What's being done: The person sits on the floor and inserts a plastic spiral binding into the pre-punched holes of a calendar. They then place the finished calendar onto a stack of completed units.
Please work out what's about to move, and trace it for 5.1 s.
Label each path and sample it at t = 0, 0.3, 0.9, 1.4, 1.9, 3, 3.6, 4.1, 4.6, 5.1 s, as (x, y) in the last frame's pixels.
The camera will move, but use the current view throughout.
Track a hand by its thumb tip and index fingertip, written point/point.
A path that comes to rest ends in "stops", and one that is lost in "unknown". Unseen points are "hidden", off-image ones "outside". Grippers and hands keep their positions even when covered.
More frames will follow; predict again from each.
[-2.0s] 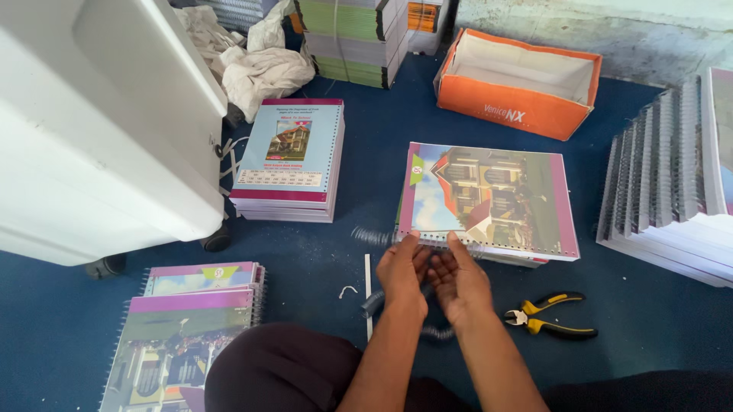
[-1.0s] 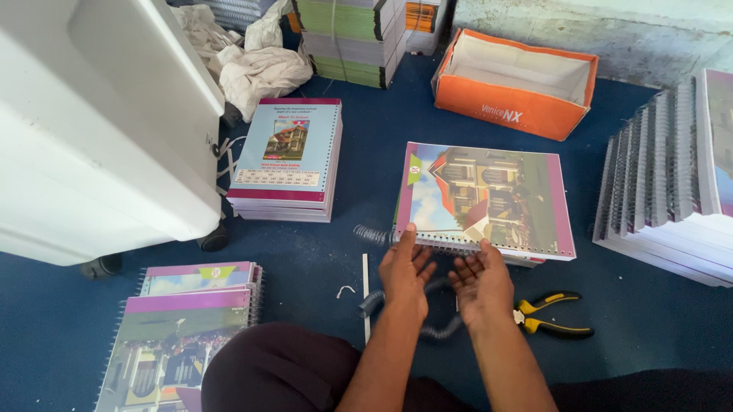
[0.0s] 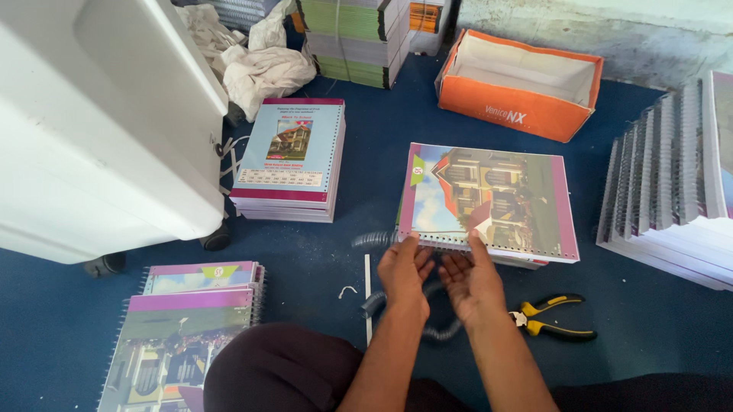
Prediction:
plastic spiral binding coil: (424, 244) (423, 243) (424, 243) (425, 245) (435, 248) (436, 247) (437, 244) (438, 243) (441, 244) (444, 249)
left hand: (412, 233)/(415, 236) (408, 229)/(418, 236) (408, 232)/(415, 238) (412, 230)/(415, 248) (427, 238)/(425, 240) (428, 236)/(426, 235) (427, 235)/(423, 244) (422, 236)/(423, 233) (419, 232)/(426, 230) (426, 230)/(427, 247)
right hand: (474, 234)/(460, 245) (457, 246)/(461, 239) (455, 246)/(455, 241) (464, 238)/(458, 242) (481, 253)/(479, 260) (493, 251)/(486, 258) (485, 245)/(473, 242) (483, 240)/(475, 256) (474, 247)/(473, 241) (479, 252)/(479, 244)

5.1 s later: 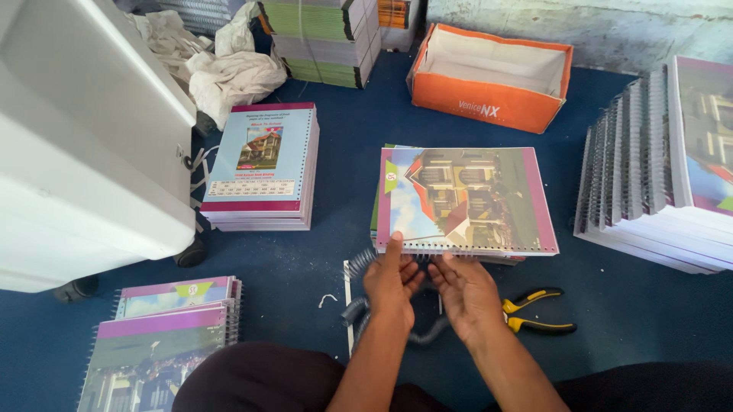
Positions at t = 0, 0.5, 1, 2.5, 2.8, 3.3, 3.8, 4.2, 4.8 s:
left hand: (397, 235)/(401, 252) (408, 240)/(407, 249) (401, 241)/(397, 240) (402, 245)/(399, 242) (398, 234)/(401, 247) (395, 235)/(396, 250) (396, 238)/(393, 250) (389, 242)/(390, 241) (382, 235)/(390, 249)
right hand: (451, 255)/(452, 246) (455, 254)/(452, 251) (465, 254)/(467, 259) (473, 242)/(454, 263) (470, 247)/(456, 248) (452, 253)/(452, 245) (451, 250)/(448, 245) (453, 243)/(447, 251) (455, 248)/(451, 255)

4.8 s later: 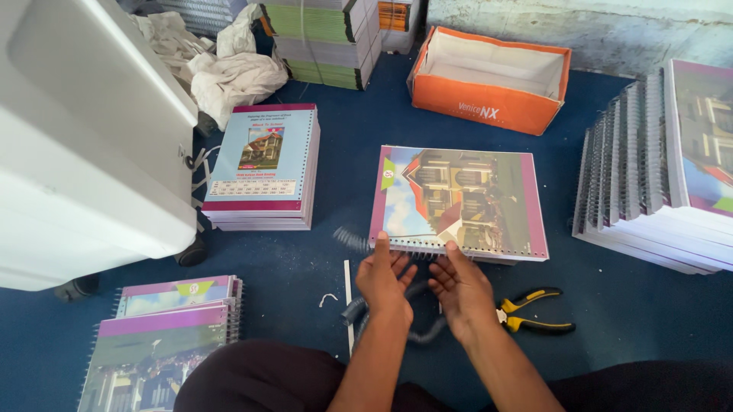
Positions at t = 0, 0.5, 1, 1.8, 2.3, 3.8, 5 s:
right hand: (452, 248)/(449, 255) (473, 263)/(473, 263) (473, 253)/(475, 258) (473, 245)/(461, 258) (451, 250)/(452, 246) (446, 248)/(444, 253) (484, 265)/(482, 265)

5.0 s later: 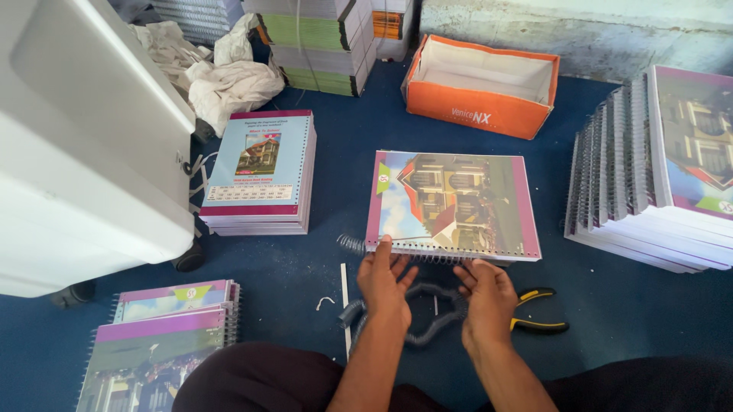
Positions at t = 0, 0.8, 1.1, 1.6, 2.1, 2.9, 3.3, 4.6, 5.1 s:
left hand: (386, 239)/(388, 246) (397, 244)/(392, 242) (382, 240)/(391, 245) (387, 238)/(391, 247) (393, 243)/(396, 246) (376, 236)/(383, 254) (387, 243)/(389, 242) (406, 249)/(406, 242) (407, 248)/(407, 244)
right hand: (477, 263)/(475, 262) (483, 246)/(462, 258) (459, 249)/(457, 252) (449, 249)/(450, 248) (443, 247)/(445, 248) (448, 247)/(453, 251) (476, 265)/(479, 265) (483, 253)/(477, 261) (484, 252)/(475, 258)

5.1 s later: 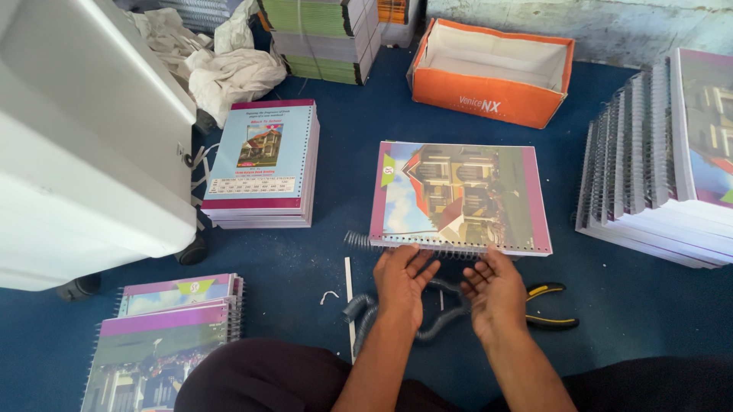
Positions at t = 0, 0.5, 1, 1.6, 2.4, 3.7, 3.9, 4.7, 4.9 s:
left hand: (413, 245)/(413, 241) (414, 246)/(412, 241) (401, 236)/(409, 242) (389, 238)/(397, 238) (388, 233)/(394, 252) (396, 235)/(401, 241) (393, 233)/(400, 253) (391, 235)/(401, 253) (387, 236)/(397, 239)
right hand: (494, 249)/(483, 256) (496, 242)/(484, 258) (486, 241)/(470, 250) (463, 239)/(457, 249) (447, 253)/(446, 243) (455, 243)/(455, 249) (481, 250)/(475, 248) (498, 256)/(497, 260) (499, 250)/(491, 258)

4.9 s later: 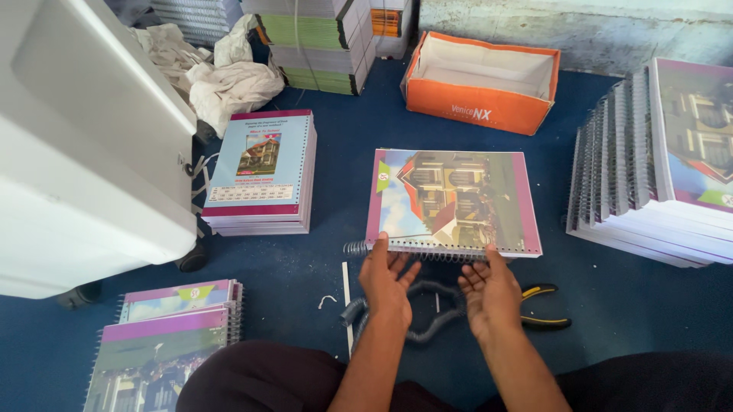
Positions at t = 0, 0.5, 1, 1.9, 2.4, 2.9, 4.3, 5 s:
left hand: (382, 236)/(392, 240) (389, 242)/(386, 249) (410, 241)/(404, 243) (386, 239)/(389, 239) (386, 235)/(399, 242) (390, 236)/(400, 248) (397, 239)/(401, 241) (383, 237)/(378, 247)
right hand: (490, 249)/(484, 257) (491, 239)/(470, 248) (473, 239)/(463, 248) (461, 242)/(458, 250) (454, 243)/(453, 248) (465, 244)/(455, 251) (497, 247)/(490, 259) (465, 251)/(468, 248)

